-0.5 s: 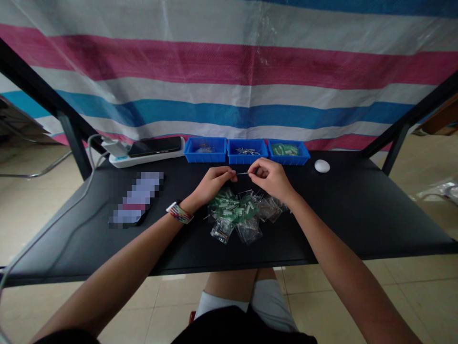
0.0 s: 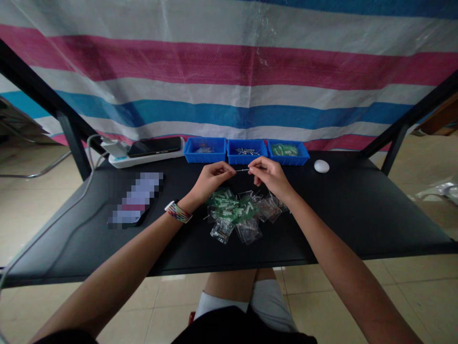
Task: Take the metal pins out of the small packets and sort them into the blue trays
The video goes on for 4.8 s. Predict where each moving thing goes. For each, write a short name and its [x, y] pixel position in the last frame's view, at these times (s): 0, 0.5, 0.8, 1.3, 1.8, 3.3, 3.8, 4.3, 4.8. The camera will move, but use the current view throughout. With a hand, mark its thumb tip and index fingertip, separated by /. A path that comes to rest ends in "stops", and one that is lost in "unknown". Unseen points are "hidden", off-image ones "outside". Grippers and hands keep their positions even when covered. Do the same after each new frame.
silver metal pin: [242, 170] [241, 173] [240, 172] [241, 170] [274, 145] hidden hidden hidden hidden
left hand: [237, 172]/[234, 175] [235, 171]/[235, 178] [234, 168]/[234, 178] [237, 172]/[233, 173] [235, 174]/[232, 166] [235, 173]/[236, 181] [237, 173]/[235, 174] [237, 171]/[235, 172] [233, 166]/[235, 177]
right hand: [248, 168]/[250, 169] [245, 174]/[249, 172] [244, 172]/[247, 172] [248, 165]/[248, 167] [269, 144]/[271, 146] [248, 179]/[248, 179] [245, 176]/[246, 170] [244, 169]/[246, 170] [245, 171]/[248, 170]

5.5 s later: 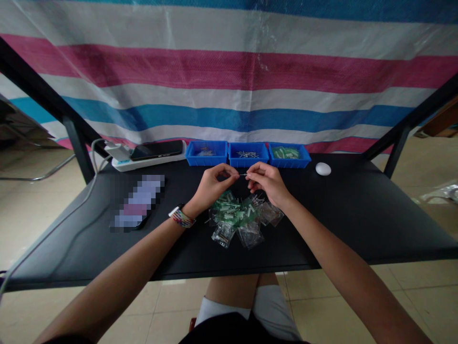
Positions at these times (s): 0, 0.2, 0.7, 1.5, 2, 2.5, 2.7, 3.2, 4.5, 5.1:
silver metal pin: [243, 175] [266, 152] hidden hidden hidden hidden hidden hidden hidden hidden
silver metal pin: hidden hidden hidden [246, 187] [243, 178] [243, 175] [240, 174] [244, 177] hidden hidden
left hand: [241, 176]/[237, 175] [237, 173]/[235, 175] [238, 176]/[236, 178] [243, 183]/[241, 188] [242, 180]/[238, 186] [240, 175]/[237, 175] [236, 171]/[234, 177] [243, 178]/[237, 181] [240, 184]/[233, 183] [244, 183]/[243, 186]
right hand: [245, 174]/[249, 174] [261, 153]/[263, 154] [268, 160]/[264, 161] [252, 190]/[253, 189] [244, 176]/[246, 178] [246, 173]/[250, 178] [245, 175]/[250, 175] [245, 180]/[249, 172] [267, 186]/[269, 187] [252, 176]/[254, 178]

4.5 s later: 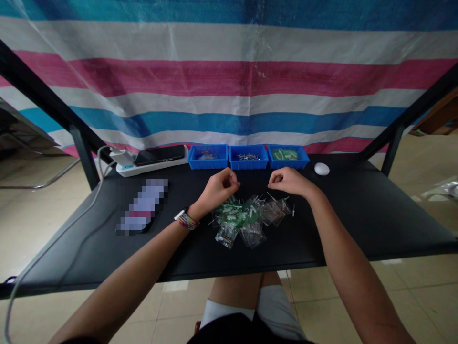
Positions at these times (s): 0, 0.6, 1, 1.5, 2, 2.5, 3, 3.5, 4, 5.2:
silver metal pin: hidden [257, 185] [242, 180] [245, 181] [243, 176] [245, 176] [242, 176] [245, 175] [245, 177] hidden
left hand: [242, 185]/[235, 184] [246, 185]/[245, 187] [247, 185]/[243, 187] [247, 185]/[241, 182] [240, 174]/[239, 185] [244, 179]/[237, 179] [237, 171]/[237, 183] [242, 178]/[237, 181] stops
right hand: [268, 187]/[270, 188] [253, 177]/[255, 179] [244, 179]/[244, 179] [243, 178]/[248, 183] [248, 176]/[250, 175] [249, 171]/[251, 181] [246, 177]/[250, 176] [250, 172]/[250, 173] [247, 175]/[252, 176] [270, 192]/[266, 192]

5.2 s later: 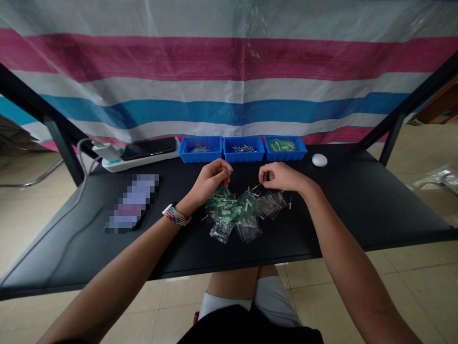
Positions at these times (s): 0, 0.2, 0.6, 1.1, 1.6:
silver metal pin: [256, 186] [253, 180] [242, 178] [240, 171] [237, 170]
left hand: [233, 173]/[232, 171] [237, 176]/[236, 176] [243, 182]/[240, 183] [239, 174]/[236, 172] [234, 169]/[234, 180]
right hand: [266, 185]/[262, 185] [261, 180]/[259, 178] [240, 178]/[240, 174] [244, 163]/[244, 176] [239, 172]/[243, 172]

